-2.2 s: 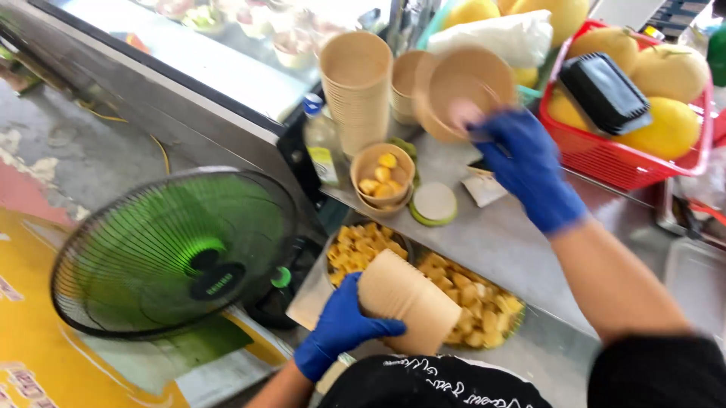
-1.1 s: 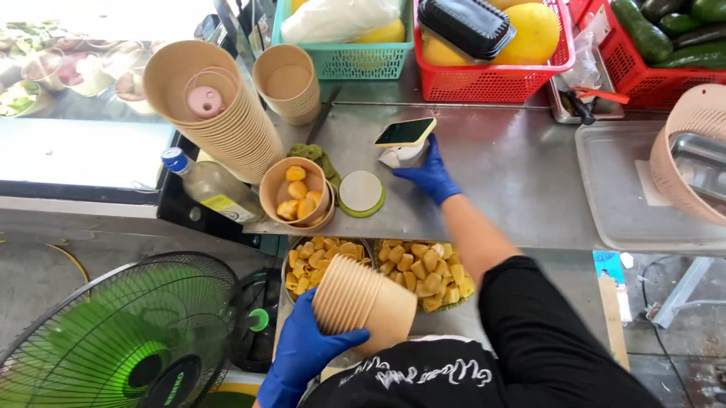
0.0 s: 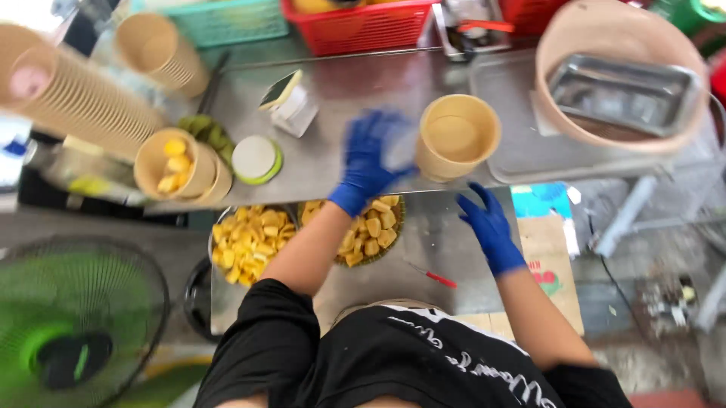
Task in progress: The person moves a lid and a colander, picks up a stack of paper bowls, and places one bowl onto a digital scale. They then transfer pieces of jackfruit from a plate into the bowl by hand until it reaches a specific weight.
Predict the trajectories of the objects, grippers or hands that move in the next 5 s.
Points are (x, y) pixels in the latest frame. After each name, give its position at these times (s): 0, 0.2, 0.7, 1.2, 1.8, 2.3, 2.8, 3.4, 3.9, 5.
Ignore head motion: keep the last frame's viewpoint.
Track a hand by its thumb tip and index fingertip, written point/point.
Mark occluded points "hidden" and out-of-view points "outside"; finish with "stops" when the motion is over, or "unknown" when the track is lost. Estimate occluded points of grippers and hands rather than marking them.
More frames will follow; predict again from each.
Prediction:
short stack of paper bowls: (456, 138) (456, 138) (456, 138) (456, 138) (456, 138) (462, 138) (512, 262) (497, 228) (490, 232) (490, 232)
green digital scale: (256, 160) (254, 161) (263, 154) (282, 242) (304, 245) (372, 256) (435, 294) (439, 247) (431, 252) (431, 252)
red-handled knife: (434, 277) (434, 277) (434, 277) (428, 274) (368, 162) (374, 162) stops
left hand: (404, 167)/(391, 125) (308, 160)/(253, 125) (290, 165)/(241, 138) (320, 253)/(275, 219) (247, 253)/(302, 223) (368, 275)/(371, 234) (452, 301)/(435, 267) (450, 254)/(434, 223) (341, 318)/(341, 311) (337, 357)/(339, 361)
right hand: (462, 204)/(471, 188) (480, 268)/(485, 252) (463, 258)/(462, 267) (433, 280)/(435, 267) (370, 173)/(378, 162) (481, 148)/(478, 148) (531, 291)/(536, 279) (523, 248)/(517, 245) (446, 283)/(443, 278) (361, 284)/(353, 267)

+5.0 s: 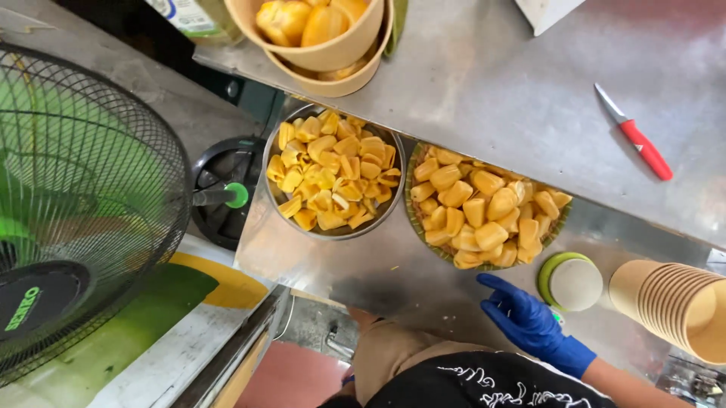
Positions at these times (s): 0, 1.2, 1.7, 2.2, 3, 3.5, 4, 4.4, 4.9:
green digital scale: (569, 284) (569, 284) (569, 284) (576, 310) (528, 370) (519, 322) (503, 316) stops
single paper bowl: hidden hidden (691, 234) outside (556, 272) (570, 275) (536, 281) (521, 280) (521, 280)
right hand: (487, 310)/(484, 279) (695, 403)/outside (690, 350)/(696, 342) outside (570, 400)/(584, 400) (579, 400)/(593, 399) (540, 396)/(559, 376) (491, 308)/(540, 259) (483, 266)/(498, 212)

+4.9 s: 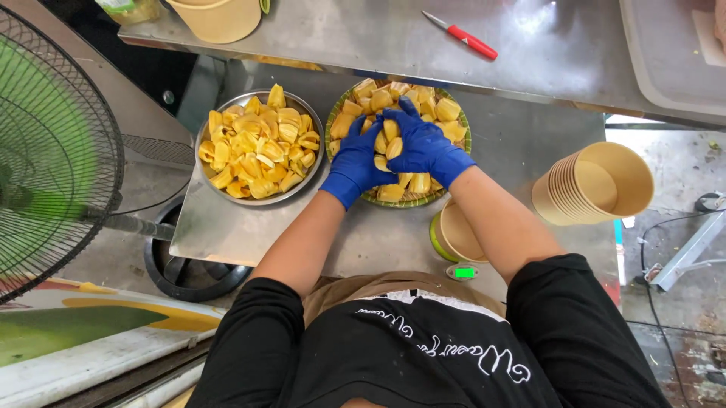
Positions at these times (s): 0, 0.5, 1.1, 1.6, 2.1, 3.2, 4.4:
handful of jackfruit pieces: (392, 136) (403, 127) (475, 222) hidden hidden hidden hidden
handful of jackfruit pieces: (380, 152) (383, 150) (376, 148) (499, 220) hidden hidden hidden
yellow jackfruit piece: hidden hidden hidden hidden (408, 186) (378, 184) (449, 209)
left hand: (397, 178)/(380, 117) (395, 175)/(386, 130) (401, 170)/(385, 135) (493, 251)/(529, 196) (480, 228)/(488, 205) (388, 198)/(376, 171) (455, 227)/(460, 196)
right hand: (391, 164)/(387, 111) (399, 146)/(397, 110) (473, 243)/(468, 200) (535, 218)/(527, 201) (506, 216)/(509, 192) (430, 144)/(427, 138) (502, 210)/(498, 195)

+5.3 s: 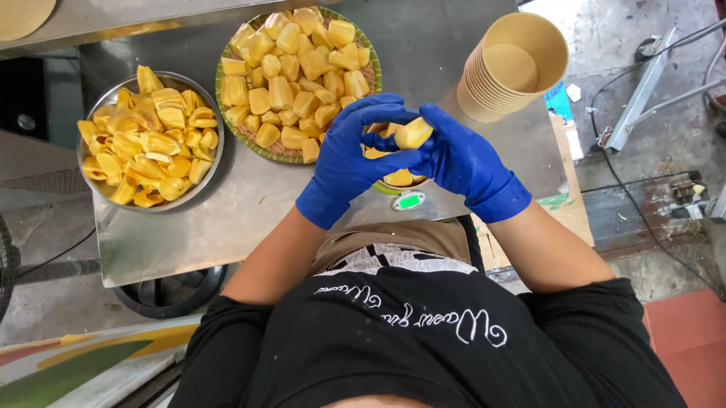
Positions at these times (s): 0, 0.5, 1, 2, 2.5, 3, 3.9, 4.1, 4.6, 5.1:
yellow jackfruit piece: hidden hidden hidden hidden hidden (414, 161) (412, 139) (417, 143) (423, 151) (426, 146)
left hand: (415, 156)/(403, 112) (317, 166)/(294, 141) (258, 183)/(240, 166) (224, 217)/(209, 202) (275, 195)/(268, 178) (376, 182)/(357, 176) (405, 179)/(394, 158) (422, 183)/(408, 153) (395, 169)/(394, 153) (411, 167)/(405, 147)
right hand: (436, 111)/(407, 122) (408, 143)/(420, 126) (422, 157)/(415, 127) (303, 160)/(292, 160) (391, 149)/(401, 134) (439, 151)/(425, 132) (422, 149)/(405, 127) (422, 156)/(404, 136) (429, 161)/(413, 140) (431, 157)/(428, 131)

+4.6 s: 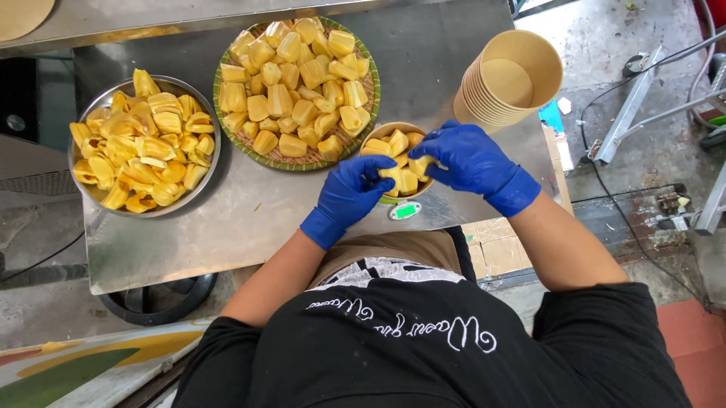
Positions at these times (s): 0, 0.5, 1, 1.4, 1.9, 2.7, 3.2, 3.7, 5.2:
left hand: (393, 182)/(392, 166) (409, 180)/(403, 160) (415, 185)/(406, 163) (407, 179)/(406, 162) (295, 178)/(285, 183) (295, 200)/(288, 204) (246, 160)/(241, 152) (235, 144)/(230, 136) (291, 146)/(279, 141)
right hand: (427, 174)/(412, 154) (428, 170)/(426, 145) (426, 160)/(433, 143) (421, 169)/(414, 149) (471, 165)/(461, 158) (431, 172)/(410, 145) (420, 165)/(416, 153) (416, 170)/(417, 141) (427, 194)/(407, 182)

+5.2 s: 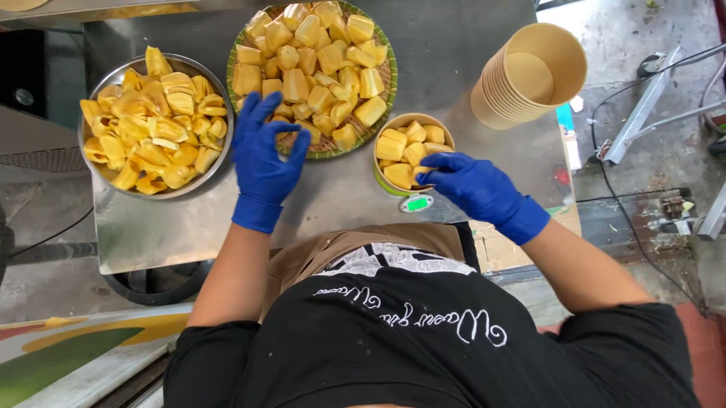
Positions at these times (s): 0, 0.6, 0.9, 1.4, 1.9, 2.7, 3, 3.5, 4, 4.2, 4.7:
single paper bowl: (413, 153) (413, 153) (413, 153) (413, 153) (413, 153) (413, 153) (412, 157) outside outside stops
left hand: (306, 135)/(294, 129) (365, 162)/(359, 154) (375, 168)/(369, 158) (379, 174)/(374, 164) (409, 165)/(418, 141) (269, 169)/(268, 148) (271, 180)/(271, 160) (254, 193)/(255, 176) (243, 205)/(243, 189) (246, 204)/(246, 187) (275, 190)/(273, 173)
right hand: (441, 189)/(422, 177) (431, 183)/(428, 171) (422, 197)/(416, 173) (420, 186)/(427, 178) (479, 154)/(476, 143) (452, 173)/(441, 160) (442, 172)/(429, 171) (493, 3)/(479, 6) outside outside outside

